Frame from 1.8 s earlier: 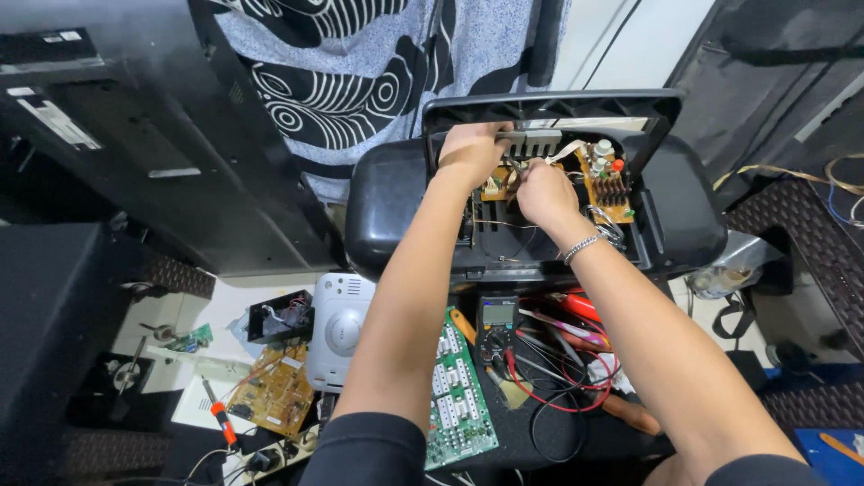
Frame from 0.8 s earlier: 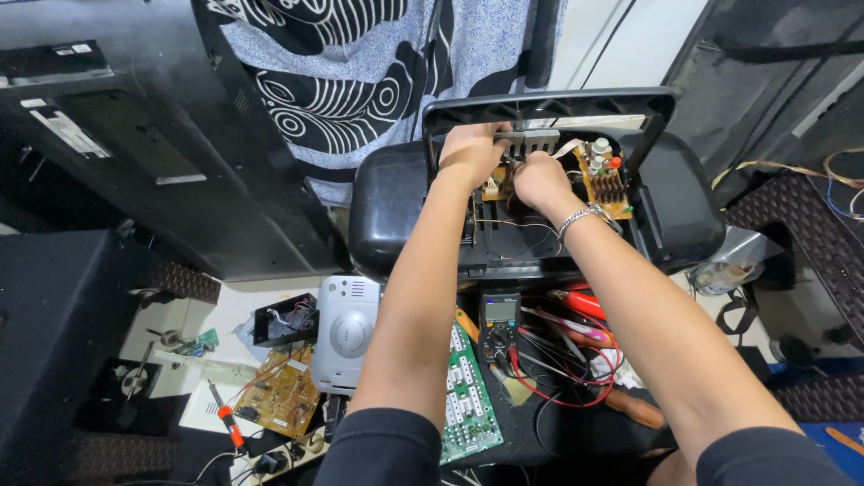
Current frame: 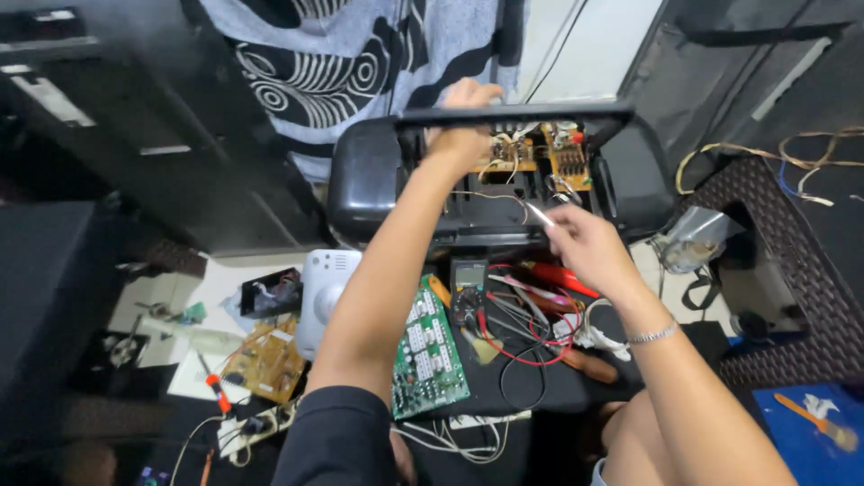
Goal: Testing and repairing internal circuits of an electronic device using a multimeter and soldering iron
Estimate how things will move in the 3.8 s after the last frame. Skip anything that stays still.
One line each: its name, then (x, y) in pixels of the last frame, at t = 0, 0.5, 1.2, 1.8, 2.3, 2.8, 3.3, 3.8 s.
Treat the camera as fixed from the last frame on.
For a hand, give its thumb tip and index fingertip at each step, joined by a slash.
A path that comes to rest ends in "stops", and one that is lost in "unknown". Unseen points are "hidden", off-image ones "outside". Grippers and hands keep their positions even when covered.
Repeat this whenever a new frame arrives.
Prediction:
black boombox carry handle: (513, 116) (531, 173) (520, 226) (516, 243) stops
grey plastic button lever: hidden hidden (504, 267) (479, 214) (450, 208) (468, 210) (481, 214) (480, 219)
metal tweezers: (543, 217) (554, 231) (573, 253) (514, 278) (530, 320) (533, 336) stops
left hand: (487, 112)/(499, 93) (489, 164)/(493, 154) (489, 269)/(497, 245) (447, 221)/(450, 198) (443, 229)/(440, 225) (470, 237)/(461, 216) (484, 241)/(475, 218) (494, 246)/(475, 222)
right hand: (553, 233)/(544, 229) (564, 230)/(600, 183) (561, 237)/(565, 210) (531, 268)/(526, 265) (554, 300)/(547, 300) (556, 321)/(551, 317) (555, 311)/(560, 293) (556, 306)/(553, 291)

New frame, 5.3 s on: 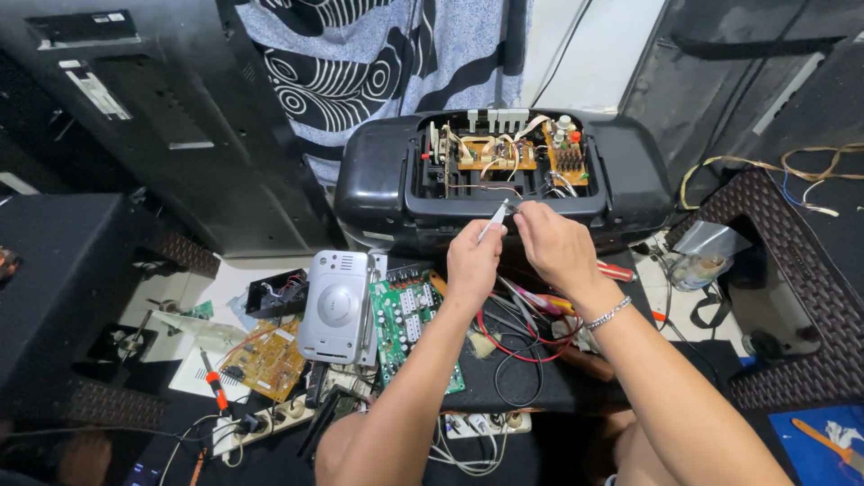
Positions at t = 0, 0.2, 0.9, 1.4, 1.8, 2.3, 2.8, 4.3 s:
grey plastic button lever: (494, 221) (497, 219) (504, 222) (508, 221) (507, 221) (506, 222) (509, 221) (515, 223)
small metal blade: (512, 209) (512, 217) (523, 211) (515, 217) (515, 217) (515, 215) (516, 214) (530, 201)
right hand: (517, 218)/(523, 215) (516, 225)/(521, 222) (524, 220)/(529, 219) (520, 222)/(526, 220) (521, 223)/(526, 219) (517, 222)/(523, 220) (519, 219)/(525, 218) (534, 213)/(539, 212)

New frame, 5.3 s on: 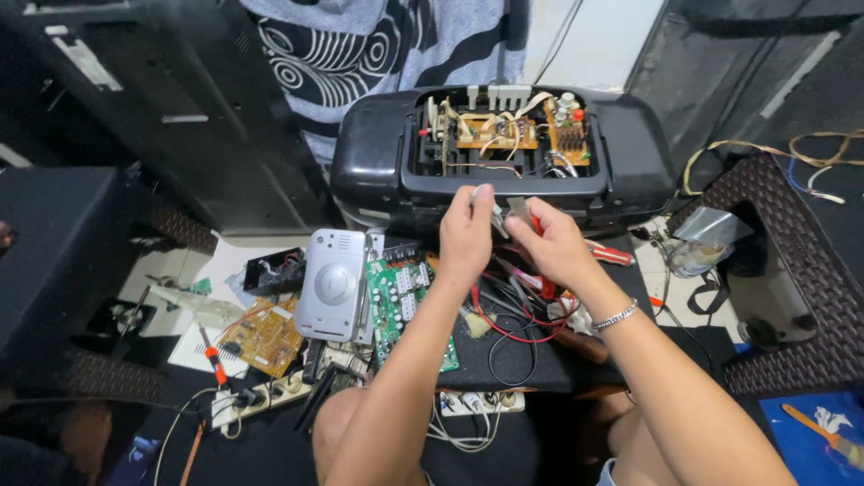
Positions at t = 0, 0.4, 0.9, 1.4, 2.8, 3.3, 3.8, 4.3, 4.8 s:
small metal blade: (517, 208) (497, 218) (496, 221) (494, 249) (497, 234) (499, 220) (501, 223) (497, 234) (501, 224)
left hand: (486, 188)/(493, 205) (478, 187)/(478, 211) (482, 191)/(481, 212) (469, 181)/(472, 204) (474, 186)/(477, 209) (484, 190)/(486, 215) (488, 194)/(491, 217) (479, 190)/(482, 213) (487, 194)/(489, 217)
right hand: (510, 223)/(516, 232) (508, 228)/(504, 223) (505, 232)/(514, 236) (509, 253)/(513, 253) (506, 240)/(517, 250) (510, 229)/(512, 235) (510, 229)/(519, 240) (507, 238)/(521, 248) (508, 231)/(520, 240)

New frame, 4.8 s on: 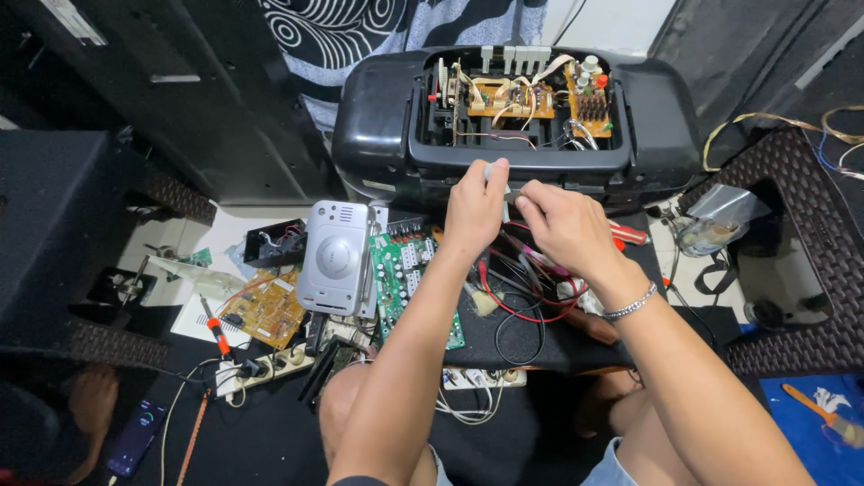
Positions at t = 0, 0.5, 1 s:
left hand: (499, 162)/(500, 187) (492, 158)/(494, 182) (484, 152)/(487, 179)

